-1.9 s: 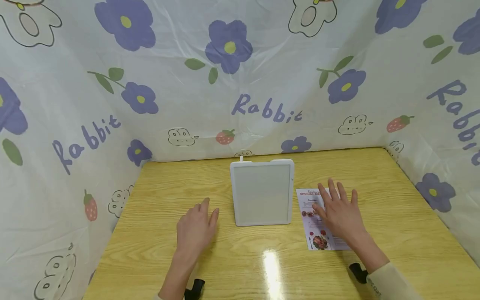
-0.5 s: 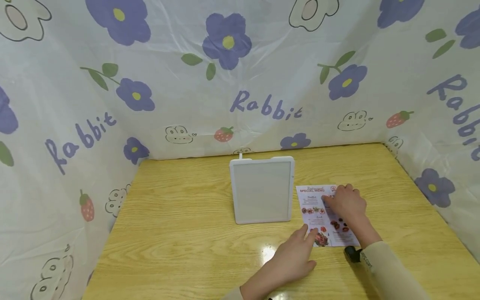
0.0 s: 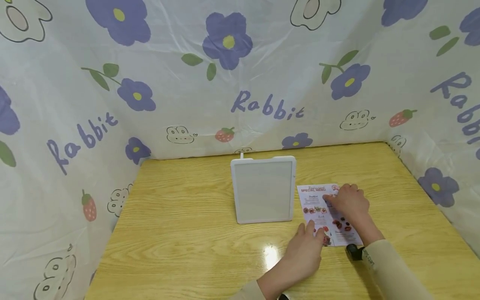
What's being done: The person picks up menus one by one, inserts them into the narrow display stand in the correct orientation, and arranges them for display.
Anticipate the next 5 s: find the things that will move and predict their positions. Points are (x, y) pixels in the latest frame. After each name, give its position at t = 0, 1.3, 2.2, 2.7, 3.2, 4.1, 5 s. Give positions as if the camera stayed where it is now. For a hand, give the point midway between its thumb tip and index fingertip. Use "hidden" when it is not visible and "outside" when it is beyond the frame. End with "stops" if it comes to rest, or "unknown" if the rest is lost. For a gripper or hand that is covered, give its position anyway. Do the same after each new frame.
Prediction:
printed special menu sheet: (329, 214) (331, 210) (330, 204) (329, 201) (322, 198) (310, 190) (298, 175)
left hand: (310, 239) (310, 227) (306, 219) (305, 225) (300, 221) (276, 212) (256, 190)
right hand: (327, 195) (331, 193) (332, 184) (332, 181) (326, 181) (315, 183) (304, 178)

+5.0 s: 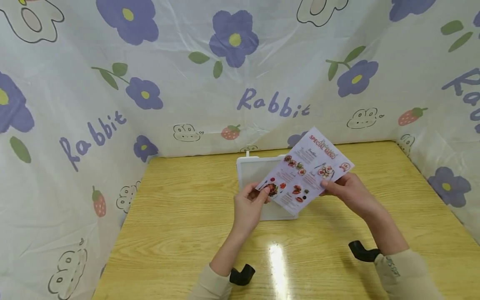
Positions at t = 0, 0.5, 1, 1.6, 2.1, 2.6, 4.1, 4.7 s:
printed special menu sheet: (305, 173) (295, 157) (287, 144) (286, 123) (285, 113) (284, 108) (283, 111) (280, 112)
left hand: (262, 187) (249, 170) (241, 155) (237, 135) (234, 125) (234, 121) (234, 126) (233, 130)
right hand: (310, 176) (301, 169) (295, 157) (294, 142) (292, 134) (292, 130) stops

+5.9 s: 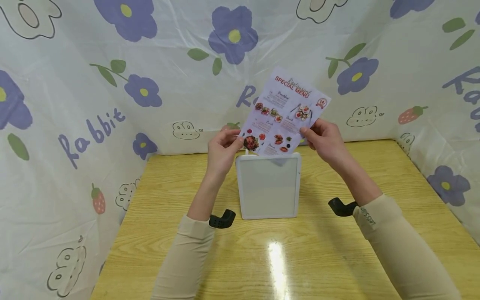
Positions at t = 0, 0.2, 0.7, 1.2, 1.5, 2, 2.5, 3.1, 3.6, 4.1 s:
printed special menu sheet: (282, 119) (283, 121) (280, 127) (272, 133) (270, 132) (269, 138) (268, 143) (267, 149) (268, 152) (269, 157)
left hand: (236, 136) (238, 136) (242, 144) (239, 150) (238, 151) (240, 151) (239, 150) (240, 145) (242, 148) (243, 150)
right hand: (292, 128) (292, 130) (291, 130) (287, 136) (286, 139) (286, 145) (285, 150) (284, 153) (284, 153) (286, 145)

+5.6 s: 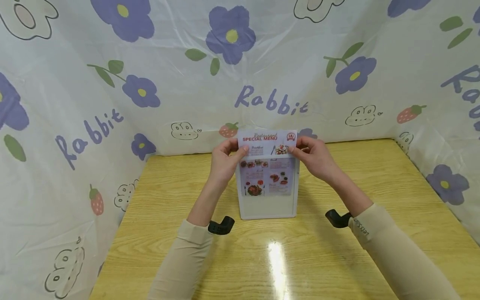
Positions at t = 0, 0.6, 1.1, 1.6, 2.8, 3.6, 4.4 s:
printed special menu sheet: (267, 165) (267, 168) (266, 171) (267, 173) (267, 182) stops
left hand: (240, 145) (240, 144) (240, 148) (240, 150) (238, 154) stops

